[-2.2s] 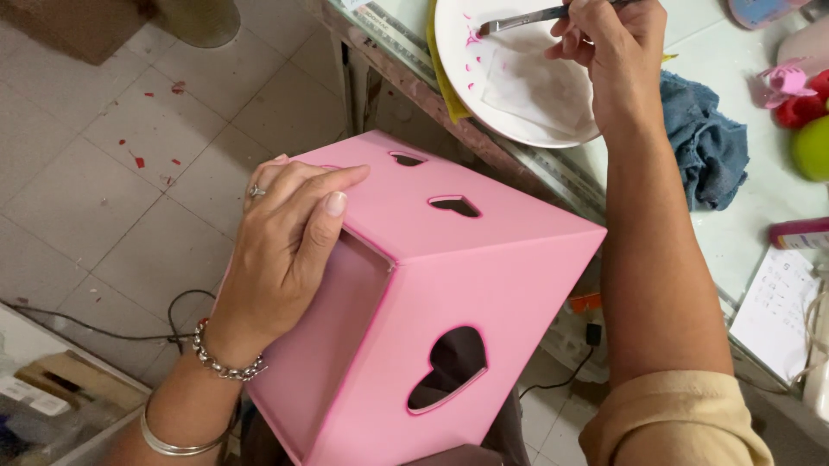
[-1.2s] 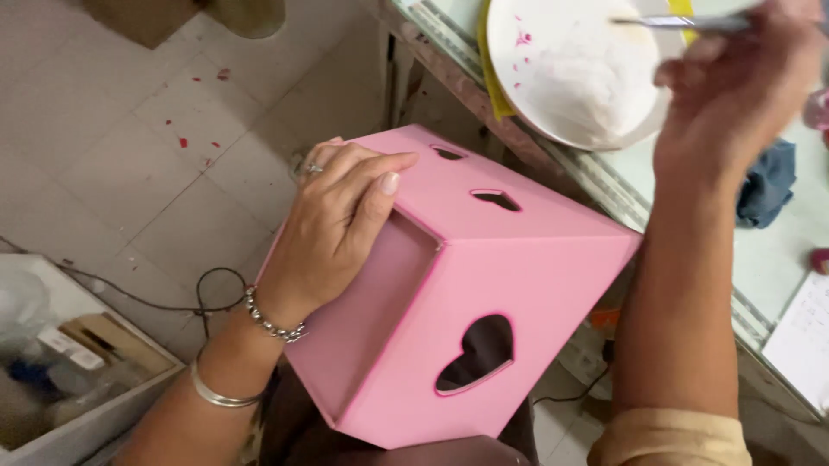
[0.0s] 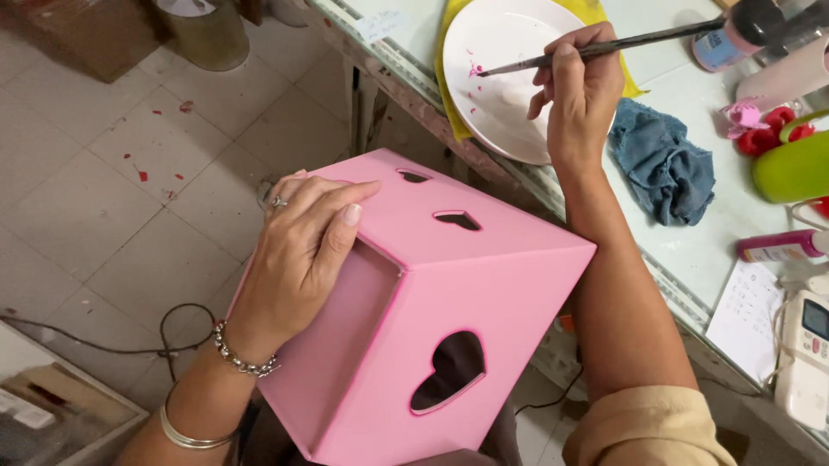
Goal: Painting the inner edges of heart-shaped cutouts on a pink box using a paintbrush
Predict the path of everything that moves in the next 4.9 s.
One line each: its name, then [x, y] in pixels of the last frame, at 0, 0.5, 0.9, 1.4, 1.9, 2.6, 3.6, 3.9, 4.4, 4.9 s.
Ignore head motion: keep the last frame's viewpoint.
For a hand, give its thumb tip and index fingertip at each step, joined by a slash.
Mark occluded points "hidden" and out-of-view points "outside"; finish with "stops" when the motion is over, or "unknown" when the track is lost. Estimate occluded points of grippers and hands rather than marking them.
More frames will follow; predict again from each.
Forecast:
pink box with heart cutouts: [412, 303] [412, 300] [413, 300] [412, 301] [415, 313] [411, 324] [411, 323] [411, 329] [398, 376] [450, 391]
long dark paintbrush: [598, 49] [563, 47] [562, 47] [560, 47] [731, 155] [581, 363] [565, 366] [589, 391] outside outside
left hand: [351, 210]/[378, 189] [347, 207]/[377, 188] [350, 208]/[377, 188] [348, 207]/[378, 187] [351, 215]/[378, 196] [349, 226]/[378, 198] [348, 221]/[377, 194] [342, 229]/[372, 203] [287, 281]/[334, 240] [381, 282]/[416, 243]
right hand: [569, 45]/[559, 52] [527, 50]/[521, 63] [529, 51]/[524, 62] [532, 49]/[527, 62] [743, 142]/[725, 163] [525, 338]/[530, 324] [496, 337]/[506, 325] [561, 376]/[567, 354] [489, 436]/[488, 416] outside/[607, 463]

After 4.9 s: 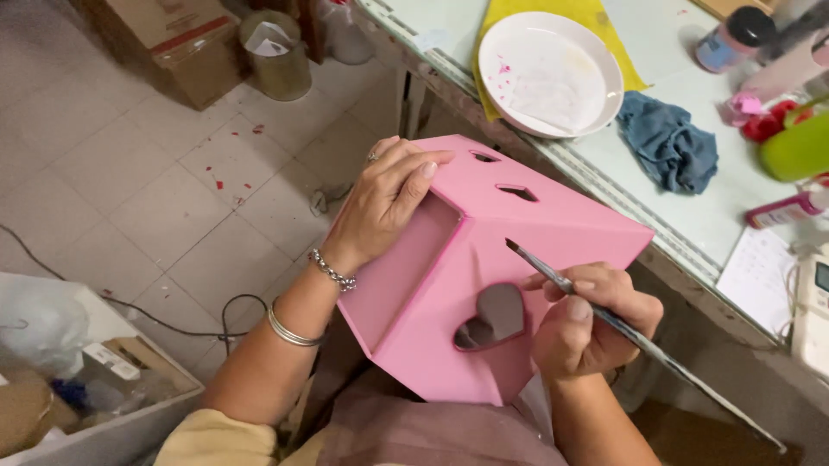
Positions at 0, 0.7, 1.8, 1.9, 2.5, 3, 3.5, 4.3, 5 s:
pink box with heart cutouts: [475, 264] [500, 261] stops
long dark paintbrush: [624, 330] [621, 303] [602, 284] [602, 286] [583, 312] [588, 302] [572, 327] [564, 339] [585, 323]
left hand: [428, 171]/[452, 158] [470, 161]/[493, 155] [465, 158]/[484, 151] stops
right hand: [581, 300]/[589, 291] [575, 269]/[575, 265] [548, 253]/[548, 248] [544, 256]/[546, 251] [513, 283]/[520, 274] [534, 271]/[538, 261] [506, 296]/[515, 285] [500, 305]/[507, 295] [528, 290]/[533, 282]

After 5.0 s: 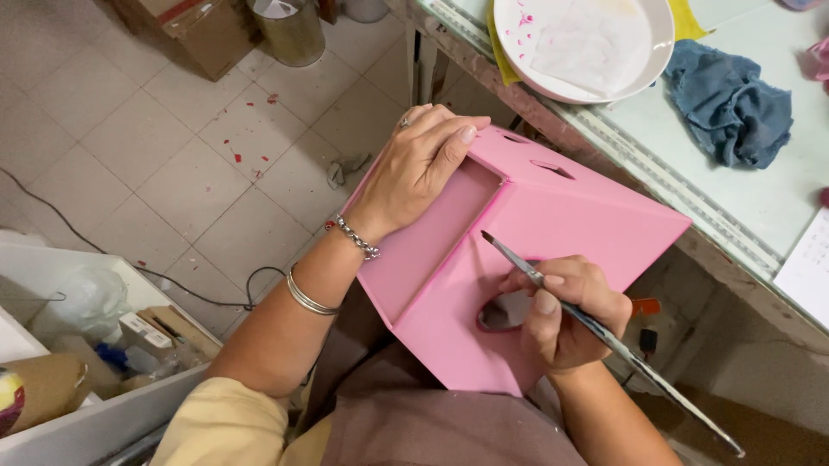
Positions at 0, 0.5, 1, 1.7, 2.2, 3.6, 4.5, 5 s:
pink box with heart cutouts: [501, 251] [501, 252] [495, 253] [490, 247] [490, 241] [494, 220] [488, 227] [488, 227]
long dark paintbrush: [602, 334] [584, 331] [729, 304] [741, 103] [715, 30] outside [783, 118] [583, 306]
left hand: [468, 137]/[493, 121] [466, 137]/[491, 123] [462, 127]/[491, 118] [452, 121]/[475, 115] [449, 123]/[471, 114] [452, 118]/[473, 111] [450, 123]/[472, 115] [446, 123]/[469, 114]
right hand: [536, 292]/[544, 281] [546, 297]/[563, 289] [700, 275]/[706, 256] [707, 85]/[692, 85] [668, 31]/[658, 36] [596, 10]/outside [759, 116]/[779, 102] [536, 278]/[547, 271]

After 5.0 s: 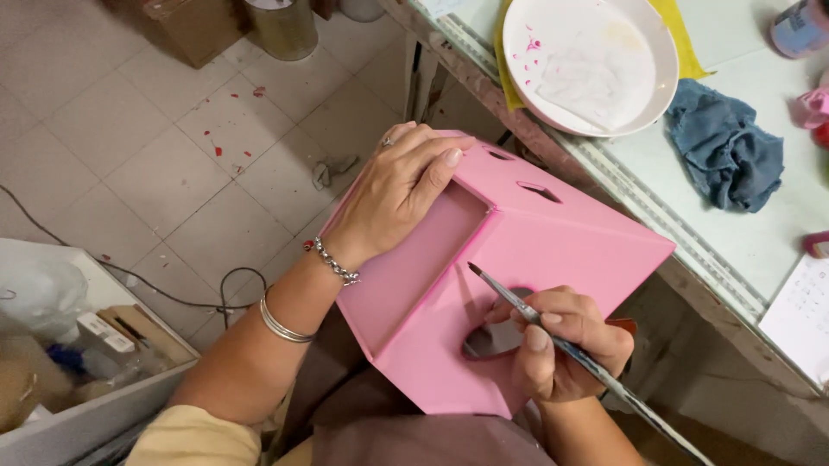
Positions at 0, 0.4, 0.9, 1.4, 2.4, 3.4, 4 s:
long dark paintbrush: [586, 362] [585, 357] [586, 359] [607, 319] [601, 338] [506, 406] [466, 428]
right hand: [537, 327]/[549, 321] [526, 315]/[540, 302] [529, 322]/[539, 314] [561, 277]/[582, 278] [541, 296]/[558, 295] [465, 386]/[474, 379] [436, 415]/[445, 405]

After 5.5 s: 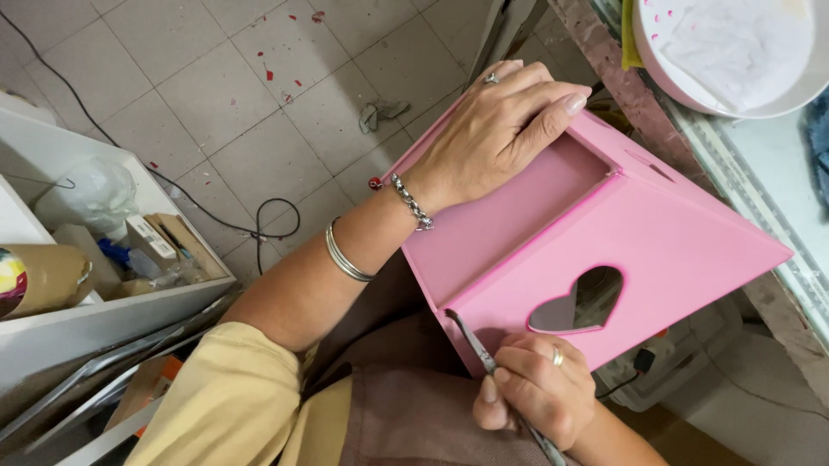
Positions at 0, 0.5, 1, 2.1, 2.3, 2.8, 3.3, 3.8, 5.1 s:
pink box with heart cutouts: [583, 236] [572, 244] [589, 230] [590, 214] [591, 216] [586, 221] [574, 243] stops
long dark paintbrush: [516, 404] [799, 375] outside outside outside outside [664, 366] [610, 376] [584, 378]
left hand: [573, 107]/[590, 95] [577, 107]/[602, 101] [576, 95]/[595, 89] [572, 86]/[590, 85] [576, 89]/[593, 82] [576, 92]/[594, 86] [570, 112]/[589, 100] [568, 110]/[587, 98] [563, 106]/[579, 95]
right hand: [485, 382]/[500, 379] [737, 275]/[718, 299] outside outside outside outside [630, 337]/[646, 325] [571, 337]/[581, 317] [547, 349]/[557, 328]

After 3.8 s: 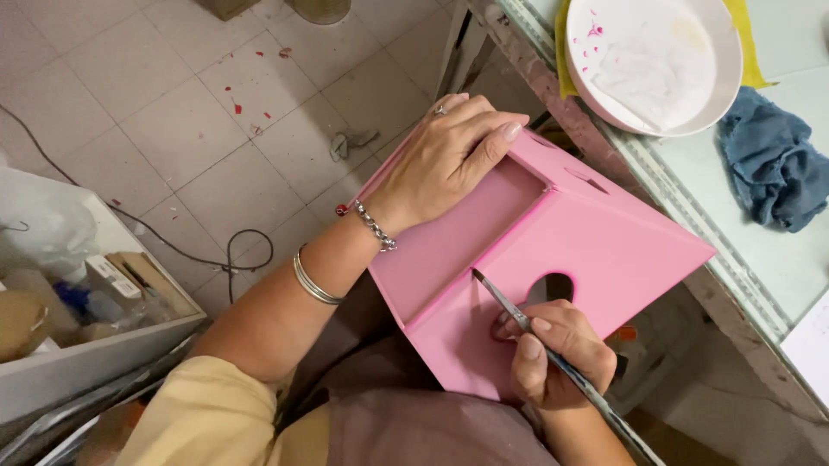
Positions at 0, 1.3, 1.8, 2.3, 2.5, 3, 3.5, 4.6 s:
long dark paintbrush: [570, 371] [547, 376] [530, 381] [505, 398] [492, 406] [475, 425] [473, 415] [489, 407]
right hand: [533, 338]/[540, 319] [513, 352]/[520, 331] [502, 361]/[511, 344] [478, 385]/[484, 368] [465, 394]/[472, 378] [449, 416]/[463, 402] [450, 401]/[459, 386] [465, 388]/[473, 378]

